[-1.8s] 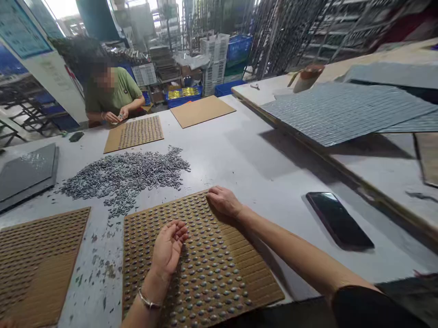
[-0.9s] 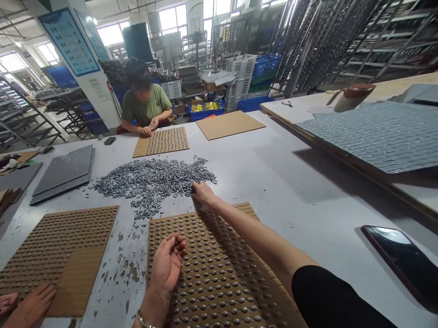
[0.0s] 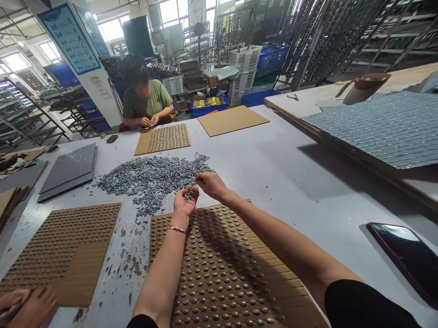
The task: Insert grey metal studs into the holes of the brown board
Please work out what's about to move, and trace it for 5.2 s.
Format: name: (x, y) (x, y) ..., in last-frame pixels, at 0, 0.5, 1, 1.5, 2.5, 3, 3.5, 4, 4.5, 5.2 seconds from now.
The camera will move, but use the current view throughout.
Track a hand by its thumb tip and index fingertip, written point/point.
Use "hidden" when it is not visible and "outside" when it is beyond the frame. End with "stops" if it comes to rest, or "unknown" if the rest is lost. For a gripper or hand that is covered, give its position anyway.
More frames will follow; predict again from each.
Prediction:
handful of grey metal studs: (190, 193) (206, 208) (215, 229) (215, 230) (231, 237) (224, 241) (226, 241) (241, 241) (230, 239) (232, 238)
left hand: (189, 190)/(189, 187) (207, 200)/(207, 198) (217, 217)/(215, 219) (218, 223)/(217, 219) (232, 227)/(234, 226) (228, 231)/(228, 228) (228, 228)/(228, 228) (247, 229)/(244, 232) (233, 230)/(232, 228) (238, 226)/(234, 227)
right hand: (197, 181)/(195, 184) (213, 204)/(211, 204) (249, 209)/(245, 209) (243, 213)/(238, 216) (247, 212)/(246, 215) (244, 211)/(245, 209) (242, 207)/(243, 207) (248, 231)/(246, 233) (248, 217)/(248, 221) (249, 216)/(246, 217)

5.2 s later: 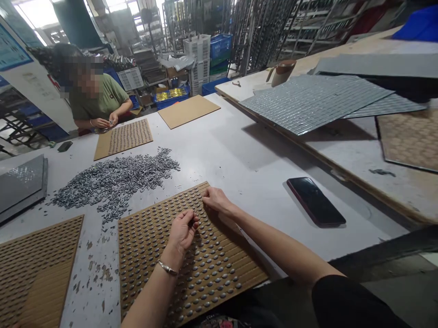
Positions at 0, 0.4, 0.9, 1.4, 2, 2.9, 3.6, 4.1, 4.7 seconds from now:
handful of grey metal studs: (191, 222) (201, 220) (185, 220) (188, 221) (199, 226) (193, 233) (197, 231) stops
left hand: (195, 210)/(193, 213) (204, 208)/(203, 210) (186, 210)/(188, 210) (187, 211)/(189, 211) (195, 212)/(201, 213) (196, 219)/(196, 222) (200, 218)/(198, 220) (201, 215)/(199, 219) (200, 222)/(198, 220)
right hand: (207, 199)/(205, 200) (205, 208)/(206, 212) (208, 200)/(210, 204) (209, 201)/(209, 205) (205, 220)/(198, 219) (209, 207)/(209, 204) (208, 201)/(209, 204) (204, 209)/(205, 213) (213, 209)/(214, 213)

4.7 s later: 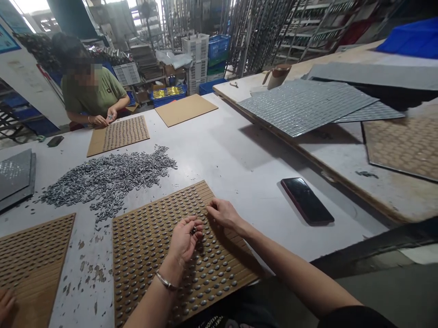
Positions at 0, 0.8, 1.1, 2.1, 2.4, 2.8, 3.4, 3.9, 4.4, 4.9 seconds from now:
handful of grey metal studs: (193, 231) (193, 226) (202, 229) (193, 240) (195, 238) (208, 242) (194, 240) (208, 244) (202, 247) (197, 244)
left hand: (197, 221)/(194, 219) (187, 214)/(196, 215) (200, 218)/(204, 217) (197, 225)/(196, 229) (199, 225)/(197, 225) (212, 226)/(211, 232) (196, 225)/(193, 231) (211, 232)/(208, 232) (203, 229)/(203, 236) (201, 230)/(198, 231)
right hand: (210, 208)/(210, 212) (208, 207)/(209, 210) (209, 223)/(211, 229) (209, 212)/(209, 213) (210, 211)/(210, 208) (215, 230)/(214, 232) (213, 215)/(214, 220) (217, 235)/(214, 236) (214, 223)/(216, 228) (215, 218)/(216, 214)

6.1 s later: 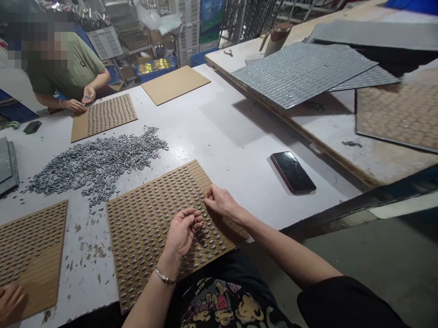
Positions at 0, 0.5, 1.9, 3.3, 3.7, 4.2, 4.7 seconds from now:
handful of grey metal studs: (192, 225) (206, 228) (205, 235) (215, 240) (209, 247) (201, 243) (208, 242)
left hand: (196, 216)/(192, 212) (210, 216)/(205, 215) (210, 224)/(210, 227) (212, 221)/(218, 225) (214, 231)/(214, 237) (203, 227)/(204, 228) (198, 220)/(210, 221)
right hand: (209, 199)/(208, 197) (211, 211)/(213, 215) (212, 223)/(213, 227) (216, 227)/(215, 231) (216, 231)/(218, 234) (215, 211)/(215, 215) (214, 232)/(210, 233)

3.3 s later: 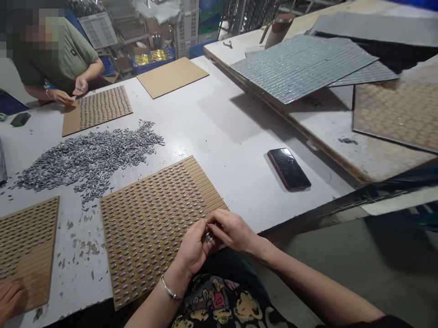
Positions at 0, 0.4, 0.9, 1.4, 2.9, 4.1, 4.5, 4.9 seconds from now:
handful of grey metal studs: (209, 237) (203, 243) (195, 239) (202, 238) (203, 238) (204, 248) (214, 250) (206, 252)
left hand: (206, 218)/(213, 222) (209, 228)/(208, 233) (198, 224)/(199, 225) (192, 217)/(205, 218) (190, 219)/(204, 219) (196, 227)/(210, 230) (203, 229)/(219, 229) (207, 238)/(210, 241)
right hand: (210, 224)/(209, 227) (210, 227)/(212, 231) (210, 208)/(210, 211) (208, 228)/(205, 230) (212, 238)/(208, 238) (217, 216)/(216, 217) (219, 249)/(221, 253) (217, 221)/(217, 224)

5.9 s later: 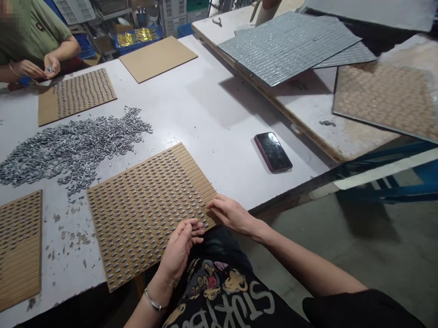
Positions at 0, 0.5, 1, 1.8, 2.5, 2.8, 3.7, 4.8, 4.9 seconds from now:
handful of grey metal studs: hidden hidden hidden (128, 137) (120, 158) (156, 197) (181, 248) (201, 239) (199, 240)
left hand: (189, 223)/(198, 221) (175, 224)/(181, 221) (129, 213)/(136, 212) (113, 198)/(115, 197) (128, 153)/(126, 153) (164, 181)/(164, 182) (183, 234)/(186, 228) (213, 236)/(210, 236) (214, 237)/(208, 238)
right hand: (212, 208)/(208, 210) (207, 208)/(207, 206) (170, 166)/(170, 167) (127, 137)/(126, 138) (124, 158)/(128, 159) (159, 194)/(162, 195) (211, 215)/(209, 217) (216, 236)/(213, 234) (215, 236)/(214, 237)

